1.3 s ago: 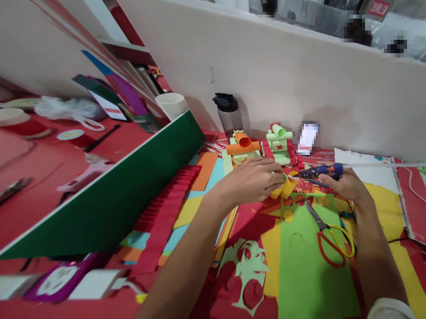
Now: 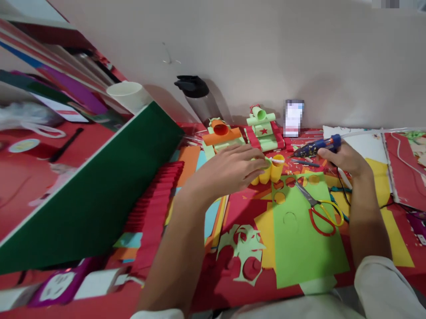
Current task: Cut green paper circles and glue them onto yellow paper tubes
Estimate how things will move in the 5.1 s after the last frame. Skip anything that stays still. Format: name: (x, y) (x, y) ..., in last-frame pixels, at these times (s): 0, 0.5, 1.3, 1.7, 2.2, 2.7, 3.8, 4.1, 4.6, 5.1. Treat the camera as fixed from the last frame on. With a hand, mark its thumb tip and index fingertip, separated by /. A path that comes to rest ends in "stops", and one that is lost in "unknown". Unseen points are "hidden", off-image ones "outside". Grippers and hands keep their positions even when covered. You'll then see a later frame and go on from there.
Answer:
small green paper circle: (290, 220) (293, 226) (276, 210) (258, 160) (273, 148) (279, 161) (279, 161) (279, 161) (279, 163) (280, 165)
left hand: (263, 168)/(268, 169) (284, 223)/(296, 213) (269, 204)/(276, 209) (251, 162)/(258, 164) (272, 141)/(272, 145) (280, 155)/(276, 159) (281, 160)/(278, 153) (282, 156)/(278, 153) (282, 153)/(278, 153) (286, 162)/(281, 153)
right hand: (314, 153)/(320, 159) (321, 150)/(328, 159) (319, 141)/(320, 152) (311, 144)/(319, 156) (316, 149)/(317, 158) (326, 139)/(327, 146) (319, 145)/(323, 153) (315, 147)/(321, 156) stops

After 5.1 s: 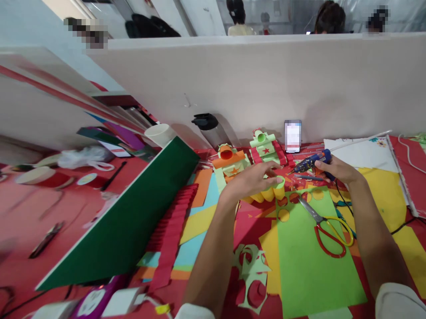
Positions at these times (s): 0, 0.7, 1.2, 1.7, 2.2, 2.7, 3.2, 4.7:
left hand: (284, 179)/(281, 170) (283, 179)/(283, 170) (283, 175)/(283, 169) (265, 157)/(262, 168) (274, 165)/(275, 166) (281, 166)/(272, 175) (279, 163)/(272, 170) (274, 174)/(278, 176)

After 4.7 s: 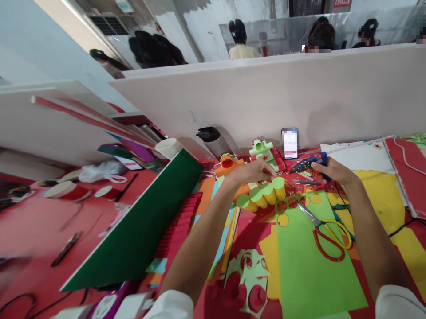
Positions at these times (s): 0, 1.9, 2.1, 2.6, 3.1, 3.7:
blue hot glue gun: (310, 163) (327, 191) (325, 188) (319, 194) (317, 194) (291, 216)
row of joined yellow paper tubes: (262, 194) (262, 194) (262, 194) (262, 194) (269, 194) (274, 199)
left hand: (272, 180)/(275, 182) (245, 229)/(247, 231) (240, 227)/(239, 232) (244, 206)/(246, 188) (269, 195)/(271, 175) (259, 214)/(253, 186)
right hand: (308, 164)/(318, 172) (325, 191)/(325, 186) (324, 188)/(328, 191) (321, 197)/(320, 193) (320, 196)/(320, 190) (291, 215)/(289, 186)

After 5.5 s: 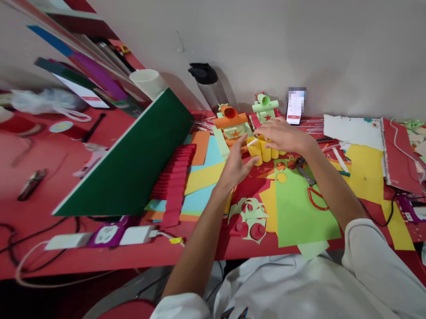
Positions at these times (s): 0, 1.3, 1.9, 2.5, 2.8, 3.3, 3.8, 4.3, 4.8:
blue hot glue gun: (301, 162) (301, 162) (315, 158) (345, 141) (336, 152) (333, 153) stops
scissors with red and yellow handles: (314, 190) (314, 190) (314, 190) (314, 190) (314, 190) (314, 190) (319, 189) (353, 187) (349, 193)
left hand: (260, 158)/(249, 135) (257, 156)/(244, 135) (289, 208)/(291, 200) (284, 183)/(280, 185) (283, 178)/(276, 179) (283, 176)/(280, 176) (276, 176)/(281, 179) (289, 176)/(286, 176) (288, 175)/(288, 173)
right hand: (266, 145)/(256, 140) (289, 139)/(280, 126) (317, 161)/(318, 156) (346, 148)/(347, 143) (333, 156)/(334, 152) (302, 175)/(300, 169) (306, 170)/(305, 165) (339, 162)/(339, 160) (339, 177)/(338, 174)

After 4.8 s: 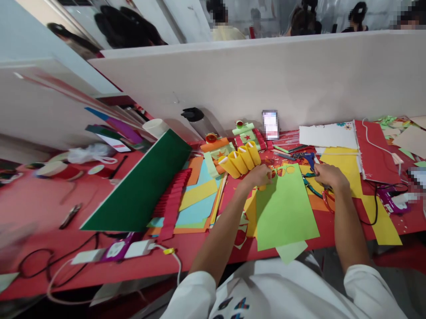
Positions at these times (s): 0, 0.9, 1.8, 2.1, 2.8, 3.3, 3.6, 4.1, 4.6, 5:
scissors with red and yellow handles: (327, 191) (337, 188) (328, 187) stops
green paper sheet with circular cutouts: (284, 208) (273, 222) (270, 220) stops
gray pen: hidden hidden hidden hidden hidden (267, 165) (272, 168) (269, 175) (273, 165) (278, 167)
left hand: (271, 183)/(269, 182) (261, 183)/(261, 183) (257, 188)/(260, 188) (255, 208)/(260, 199) (246, 197)/(252, 191) (251, 203)/(257, 194) (254, 206)/(258, 195) (251, 204)/(257, 196) stops
right hand: (318, 178)/(317, 175) (312, 161)/(313, 159) (278, 156)/(276, 155) unknown

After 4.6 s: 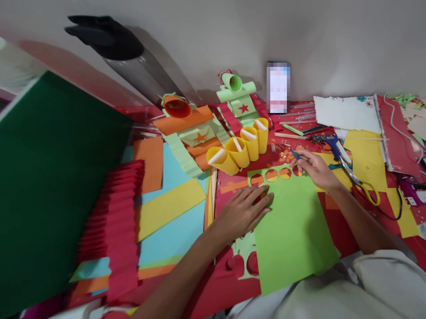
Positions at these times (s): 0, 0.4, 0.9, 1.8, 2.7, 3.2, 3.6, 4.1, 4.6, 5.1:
gray pen: (298, 157) (302, 158) (303, 158) (295, 164) (291, 178) (291, 178) (292, 175) (292, 174) (297, 172) (288, 152)
left hand: (267, 208)/(272, 197) (267, 208)/(272, 197) (266, 212)/(275, 204) (275, 216)/(277, 198) (277, 217)/(277, 200) (278, 215)/(277, 198) (278, 213)/(277, 198) (277, 214)/(277, 198) (277, 214)/(277, 198) (273, 209)/(276, 198)
right hand: (295, 159)/(292, 158) (299, 153)/(290, 151) (300, 152)/(296, 150) (284, 172)/(288, 173) (278, 185)/(279, 185) (278, 184)/(280, 185) (280, 184)/(283, 185) (281, 184)/(286, 185) (282, 179)/(283, 181) (279, 152)/(274, 148)

